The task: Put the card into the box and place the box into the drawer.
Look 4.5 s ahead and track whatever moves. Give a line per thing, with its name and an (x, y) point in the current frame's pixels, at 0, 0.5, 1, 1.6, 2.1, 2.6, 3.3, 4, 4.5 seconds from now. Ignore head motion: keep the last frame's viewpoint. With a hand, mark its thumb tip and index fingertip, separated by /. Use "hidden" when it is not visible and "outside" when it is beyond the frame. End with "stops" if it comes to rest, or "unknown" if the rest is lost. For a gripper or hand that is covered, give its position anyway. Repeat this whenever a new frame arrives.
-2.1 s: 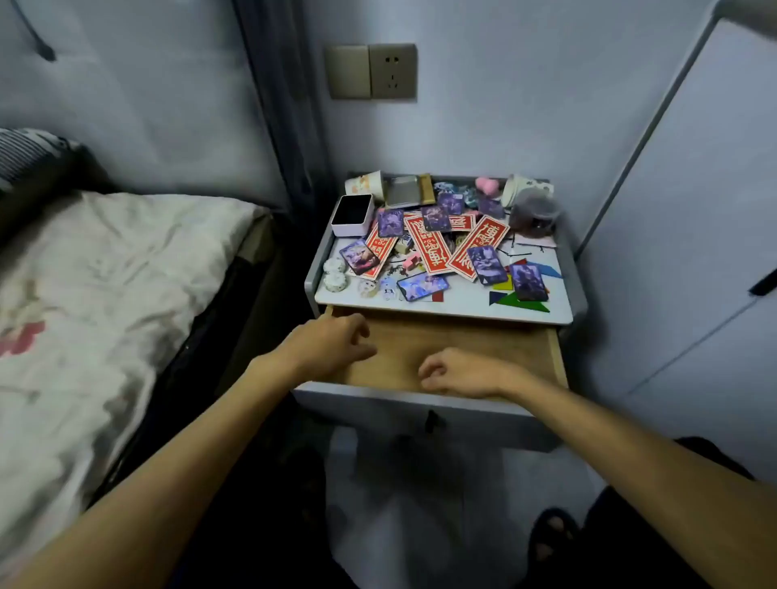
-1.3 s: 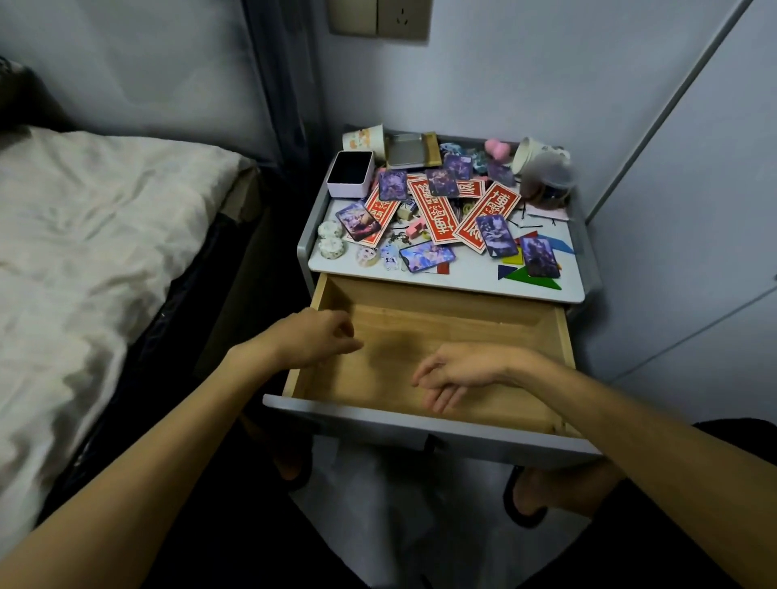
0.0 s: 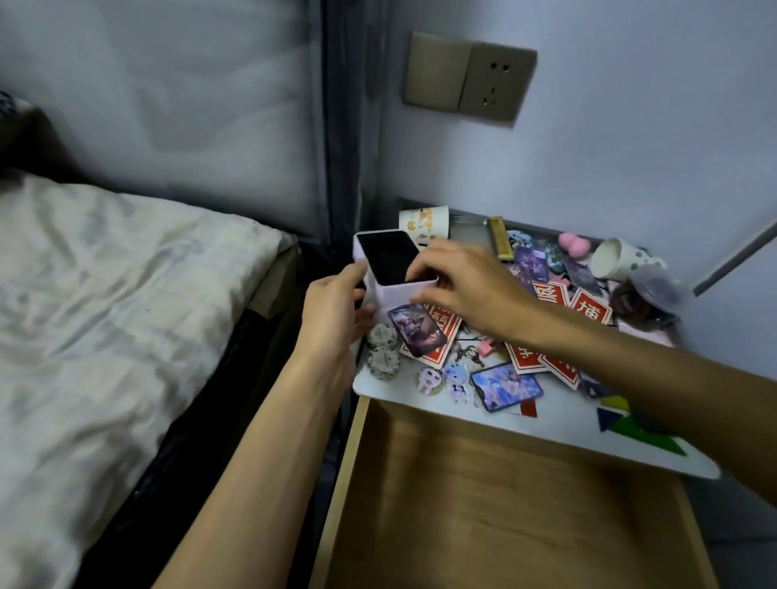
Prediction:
white tin box: (395, 265) (346, 281) (351, 279) (360, 278) (374, 282) (382, 284) (406, 289) (417, 289) (434, 289)
pink and purple character card: (418, 328) (407, 319) (411, 318) (458, 275) (448, 268) (445, 221) (424, 261) (417, 287) (433, 287)
purple character card: (456, 277) (456, 277) (456, 277) hidden hidden (418, 255) (400, 297) hidden hidden
left hand: (366, 268)/(375, 277) (336, 282)/(338, 269) (341, 275)/(347, 267) (349, 270)/(356, 262) (360, 268)/(369, 263) (364, 270)/(382, 269) (394, 281)/(405, 276) (409, 283)/(414, 276) (423, 284)/(425, 279)
right hand: (408, 303)/(407, 288) (400, 341)/(425, 300) (414, 336)/(435, 295) (442, 277)/(468, 274) (439, 277)/(459, 269) (441, 239)/(442, 230) (428, 249)/(430, 256) (425, 266)/(435, 270) (504, 269)/(534, 265)

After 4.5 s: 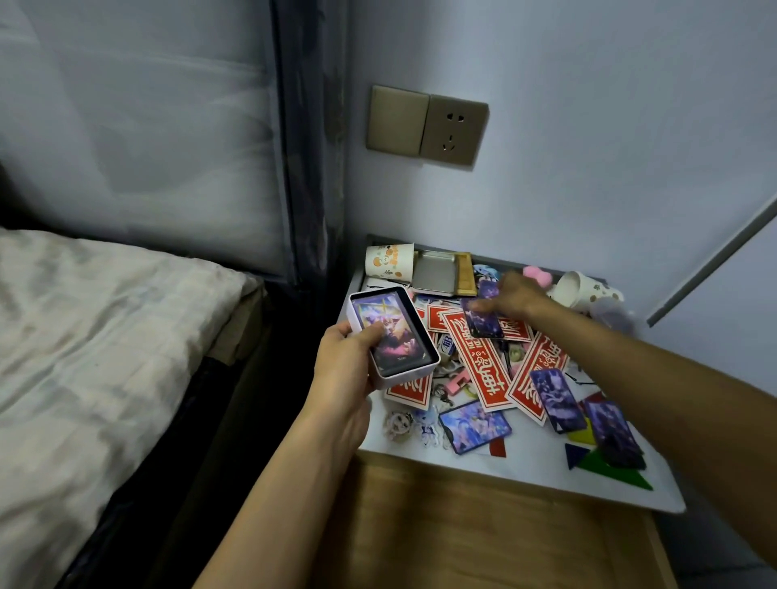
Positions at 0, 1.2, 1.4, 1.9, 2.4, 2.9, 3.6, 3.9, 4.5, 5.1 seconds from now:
white tin box: (393, 334) (472, 399) (487, 414) (498, 428) (458, 392) (438, 361) (438, 367) (448, 394) (457, 402) (487, 428)
dark purple and orange character card: (481, 317) (509, 413) (514, 426) (497, 429) (456, 390) (437, 359) (437, 363) (447, 391) (455, 399) hidden
violet character card: (488, 289) (471, 398) (482, 408) hidden hidden hidden hidden hidden hidden hidden
blue-violet character card: (545, 309) (545, 309) (545, 309) (545, 309) (545, 309) (546, 322) (547, 348) (547, 387) (567, 382) (524, 432)
purple and white character card: (557, 400) (557, 400) (557, 400) (557, 400) (557, 400) (557, 400) (557, 400) (558, 412) (552, 397) (484, 426)
left hand: (383, 329)/(387, 323) (472, 390)/(473, 387) (484, 404)/(491, 403) (491, 418)/(488, 411) (455, 382)/(453, 381) (433, 351)/(430, 355) (434, 359)/(431, 362) (447, 383)/(446, 385) (456, 393)/(449, 393) (486, 419)/(483, 412)
right hand: (468, 305)/(497, 301) (509, 395)/(507, 374) (513, 407)/(514, 389) (499, 408)/(508, 389) (531, 373)/(532, 359) (517, 291)/(528, 294) (553, 365)/(551, 343) (544, 413)/(555, 389) (562, 388)/(575, 351) (509, 416)/(515, 391)

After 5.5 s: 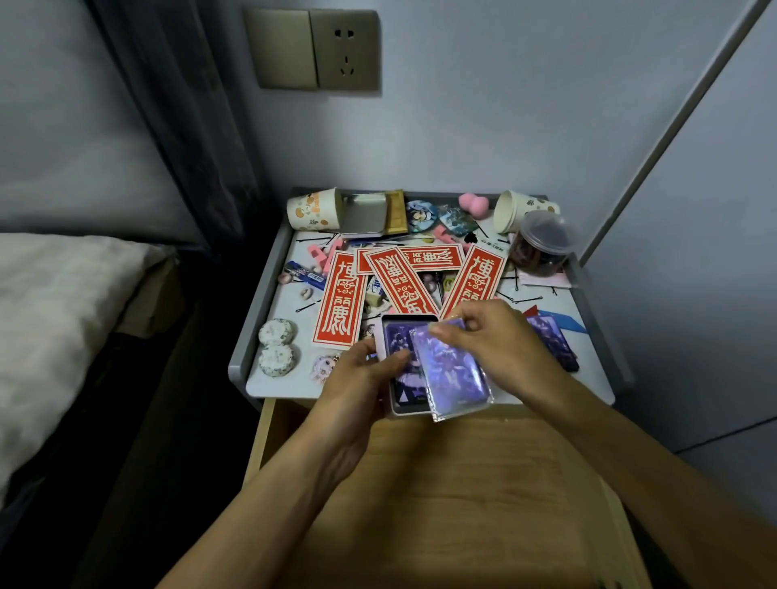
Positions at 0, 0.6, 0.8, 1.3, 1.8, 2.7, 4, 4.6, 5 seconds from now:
white tin box: (412, 364) (405, 360) (391, 348) (347, 320) (326, 321) (332, 327) (387, 352) (394, 362) (392, 354)
blue-violet character card: (450, 368) (405, 358) (391, 345) (345, 314) (324, 315) (331, 322) (382, 365) hidden hidden
dark purple character card: (552, 342) (545, 340) (543, 340) (531, 310) (417, 370) (425, 350) (450, 331) (429, 335) (424, 348)
light blue character card: (407, 359) (407, 359) (407, 359) (407, 359) (407, 359) (396, 350) (401, 333) (394, 366) (382, 365)
left hand: (410, 355)/(412, 345) (399, 351)/(399, 343) (383, 341)/(385, 336) (342, 314)/(350, 311) (323, 318)/(332, 316) (326, 322)/(332, 321) (383, 345)/(383, 339) (391, 356)/(392, 348) (386, 347)/(387, 342)
right hand: (427, 327)/(443, 342) (492, 311)/(516, 301) (518, 340)/(554, 320) (508, 321)/(523, 288) (409, 379)/(396, 324) (416, 353)/(422, 327) (440, 325)/(434, 319) (423, 326)/(422, 326) (425, 328)/(425, 336)

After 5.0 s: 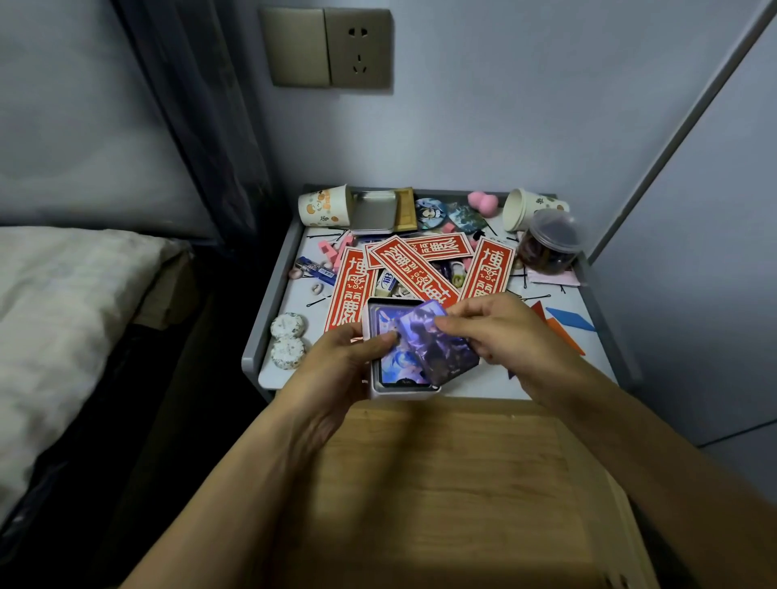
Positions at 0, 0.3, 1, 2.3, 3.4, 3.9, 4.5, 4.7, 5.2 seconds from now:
white tin box: (403, 349) (410, 354) (401, 351) (402, 359) (375, 334) (288, 296) (309, 299) (343, 310) (394, 349)
tin lid with picture: (374, 211) (374, 211) (374, 211) (374, 211) (374, 211) (364, 209) (370, 202) (410, 228) (423, 328)
dark purple character card: (436, 342) (412, 352) (403, 347) (404, 349) (374, 328) (287, 291) (309, 294) (343, 306) (394, 361)
left hand: (398, 341)/(398, 337) (405, 344)/(404, 341) (394, 341)/(400, 344) (393, 341)/(403, 345) (361, 318)/(368, 324) (281, 289)/(293, 287) (301, 290)/(310, 289) (338, 303)/(344, 304) (392, 341)/(398, 330)
right hand: (436, 323)/(437, 331) (423, 338)/(432, 319) (405, 388)/(387, 314) (402, 381)/(386, 317) (367, 336)/(350, 280) (355, 236)/(359, 219) (375, 210)/(377, 199) (425, 229)/(436, 215) (418, 349)/(435, 305)

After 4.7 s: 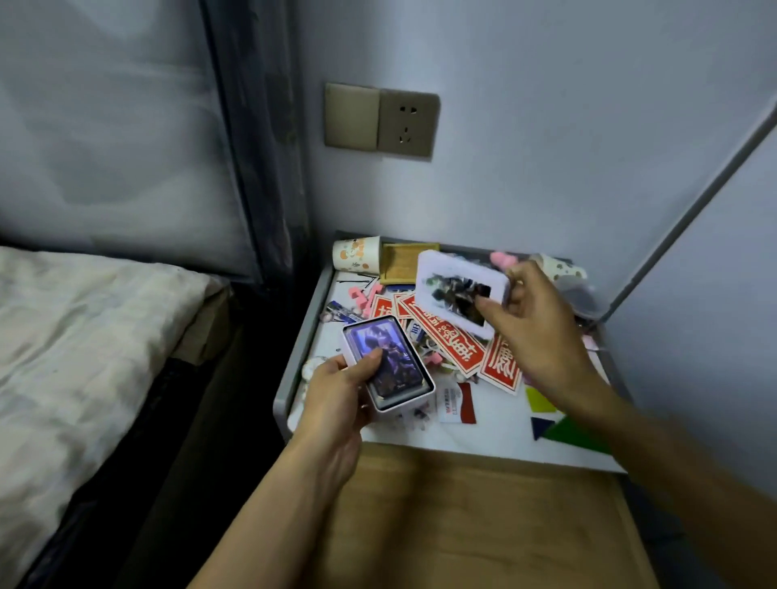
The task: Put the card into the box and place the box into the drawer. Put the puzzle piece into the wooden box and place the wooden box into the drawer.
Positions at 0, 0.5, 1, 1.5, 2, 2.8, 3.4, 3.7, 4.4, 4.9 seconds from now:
white tin box: (387, 363) (434, 406) (433, 407) (449, 410) (443, 391) (418, 467) (384, 532) (366, 498) (351, 490) (355, 491)
tin lid with picture: (461, 293) (467, 389) (466, 385) (458, 397) (446, 384) (419, 462) (385, 523) (366, 490) (351, 484) (355, 487)
dark purple character card: (387, 359) (434, 419) (430, 404) hidden hidden hidden hidden hidden hidden hidden
left hand: (384, 356)/(387, 357) (433, 398)/(438, 387) (431, 380)/(445, 380) (428, 379)/(450, 379) (424, 381)/(440, 377) (404, 379)/(387, 427) (331, 468)/(305, 478) (292, 483)/(292, 481) (278, 487)/(286, 473) (346, 425)/(329, 429)
right hand: (477, 296)/(488, 285) (461, 410)/(475, 365) (450, 407)/(472, 369) (437, 416)/(477, 368) (462, 397)/(453, 380) (437, 471)/(423, 454) (413, 531)/(411, 523) (390, 495)/(399, 493) (376, 492)/(388, 494) (408, 521)/(409, 509)

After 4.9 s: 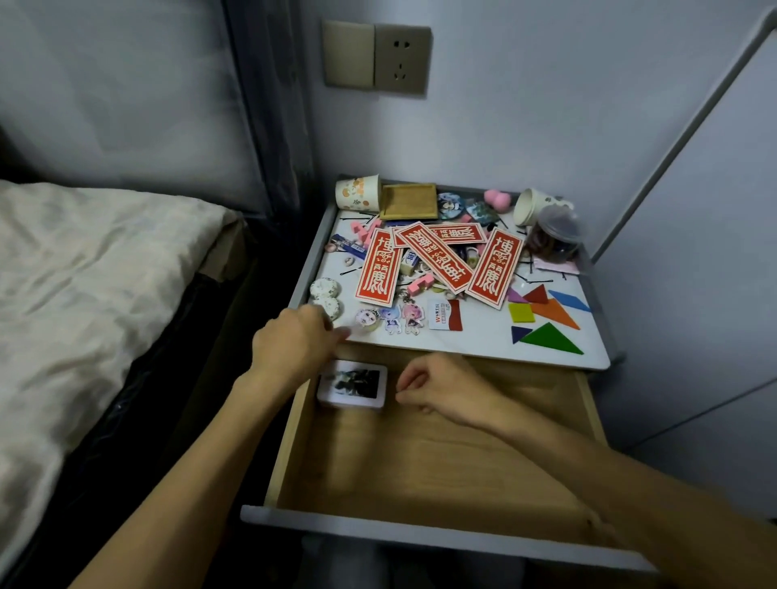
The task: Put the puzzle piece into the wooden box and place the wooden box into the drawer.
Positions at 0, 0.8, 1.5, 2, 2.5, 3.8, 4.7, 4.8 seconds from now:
square wooden puzzle tray: (408, 202) (409, 200) (447, 251) (453, 304) (459, 310) (472, 317) (482, 314) (480, 315)
green triangle puzzle piece: (550, 339) (550, 339) (550, 339) (550, 339) (564, 331) (520, 282) (498, 308) (510, 291)
orange triangle puzzle piece: (554, 312) (554, 312) (554, 312) (554, 312) (554, 312) (490, 296) (490, 336) (487, 335)
left hand: (346, 318)/(332, 323) (346, 242)/(353, 246) (424, 267)/(430, 279) (435, 307)/(438, 301) (440, 309)/(443, 303) (445, 294)/(460, 297) (471, 328)/(470, 307) (468, 331)/(464, 308)
right hand: (399, 392)/(400, 385) (437, 197)/(442, 199) (475, 260)/(491, 212) (542, 348)/(536, 320) (548, 341)/(551, 322) (490, 300)/(481, 280) (480, 320)/(470, 307) (493, 296)/(483, 284)

